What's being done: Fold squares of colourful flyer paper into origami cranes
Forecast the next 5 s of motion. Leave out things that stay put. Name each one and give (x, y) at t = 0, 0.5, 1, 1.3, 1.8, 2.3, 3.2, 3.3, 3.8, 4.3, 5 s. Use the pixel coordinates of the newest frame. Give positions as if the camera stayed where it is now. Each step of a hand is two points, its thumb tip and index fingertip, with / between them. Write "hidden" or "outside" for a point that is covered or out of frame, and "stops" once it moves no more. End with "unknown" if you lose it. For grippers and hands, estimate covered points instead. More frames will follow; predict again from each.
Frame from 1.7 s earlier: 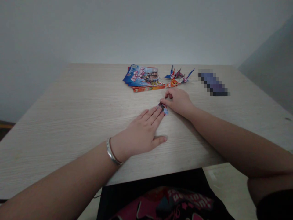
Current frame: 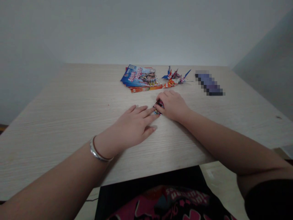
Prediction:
folded colourful flyer paper: (157, 110) (158, 109) (158, 109) (159, 110) (159, 109) (159, 109) (154, 114) (154, 114) (153, 112) stops
left hand: (155, 127)/(159, 116) (152, 126)/(159, 117) (151, 125)/(158, 117) (151, 126)/(159, 117) (153, 125)/(158, 118) (155, 127)/(158, 117) (150, 116)/(146, 111) (150, 115)/(147, 112) (146, 109)/(143, 112) (146, 108)/(142, 109) (146, 109)/(144, 109)
right hand: (156, 105)/(158, 101) (162, 112)/(159, 99) (158, 105)/(160, 99) (162, 98)/(164, 97) (163, 94)/(164, 95) (162, 103)/(161, 96) (161, 113)/(156, 113) (159, 112)/(156, 114) (156, 109)/(155, 109) (153, 108)/(153, 108) (153, 108)/(153, 108)

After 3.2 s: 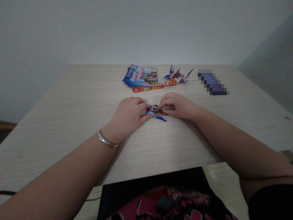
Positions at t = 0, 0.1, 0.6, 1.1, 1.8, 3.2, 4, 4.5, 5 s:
folded colourful flyer paper: (156, 112) (156, 112) (154, 111) (153, 112) (153, 112) (157, 105) stops
left hand: (152, 115)/(148, 110) (152, 114)/(149, 111) (148, 108)/(145, 111) (148, 106)/(144, 108) (148, 108)/(146, 108) (156, 118)/(156, 107) (155, 116)/(153, 106) (155, 113)/(154, 111) (147, 101)/(141, 88)
right hand: (162, 111)/(158, 112) (161, 111)/(158, 113) (157, 107)/(157, 108) (155, 107)/(155, 107) (155, 107)/(155, 107) (161, 102)/(158, 97) (163, 110)/(153, 103) (161, 106)/(159, 106) (157, 100)/(158, 96)

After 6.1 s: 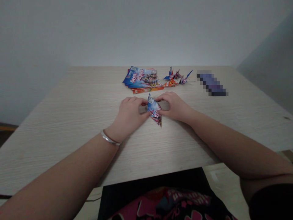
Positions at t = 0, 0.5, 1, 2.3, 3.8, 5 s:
left hand: (150, 112)/(147, 106) (148, 115)/(151, 115) (150, 121)/(151, 118) (154, 126)/(153, 110) (149, 122)/(150, 114) (151, 116)/(151, 116)
right hand: (157, 112)/(154, 104) (162, 112)/(157, 114) (158, 119)/(158, 114) (160, 109)/(154, 108) (174, 106)/(169, 108) (159, 114)/(158, 113)

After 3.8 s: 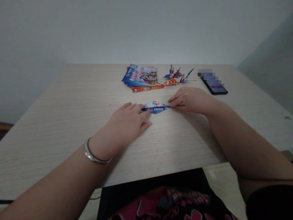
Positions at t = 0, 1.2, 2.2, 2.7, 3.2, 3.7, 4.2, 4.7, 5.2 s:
left hand: (149, 123)/(150, 114) (151, 116)/(151, 116) (152, 114)/(149, 116) (151, 112)/(148, 116) (149, 112)/(147, 115) (149, 111)/(146, 114) (151, 113)/(148, 112) (149, 113)/(146, 110) (147, 113)/(145, 106)
right hand: (175, 106)/(170, 108) (159, 115)/(158, 113) (159, 113)/(158, 115) (155, 112)/(156, 114) (157, 111)/(159, 113) (156, 111)/(158, 113) (156, 112)/(158, 111) (158, 113)/(161, 110) (161, 113)/(163, 110)

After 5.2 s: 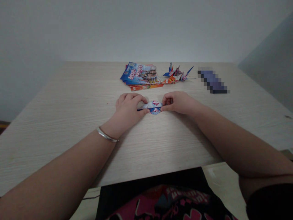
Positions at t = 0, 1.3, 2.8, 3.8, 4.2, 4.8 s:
left hand: (147, 110)/(145, 103) (154, 115)/(155, 109) (149, 110)/(151, 107) (149, 111)/(149, 111) (147, 112)/(148, 113) (151, 113)/(149, 115)
right hand: (161, 110)/(164, 107) (164, 104)/(160, 106) (154, 113)/(155, 112) (157, 111)/(155, 111) (157, 110)/(155, 111) (155, 111)/(156, 113)

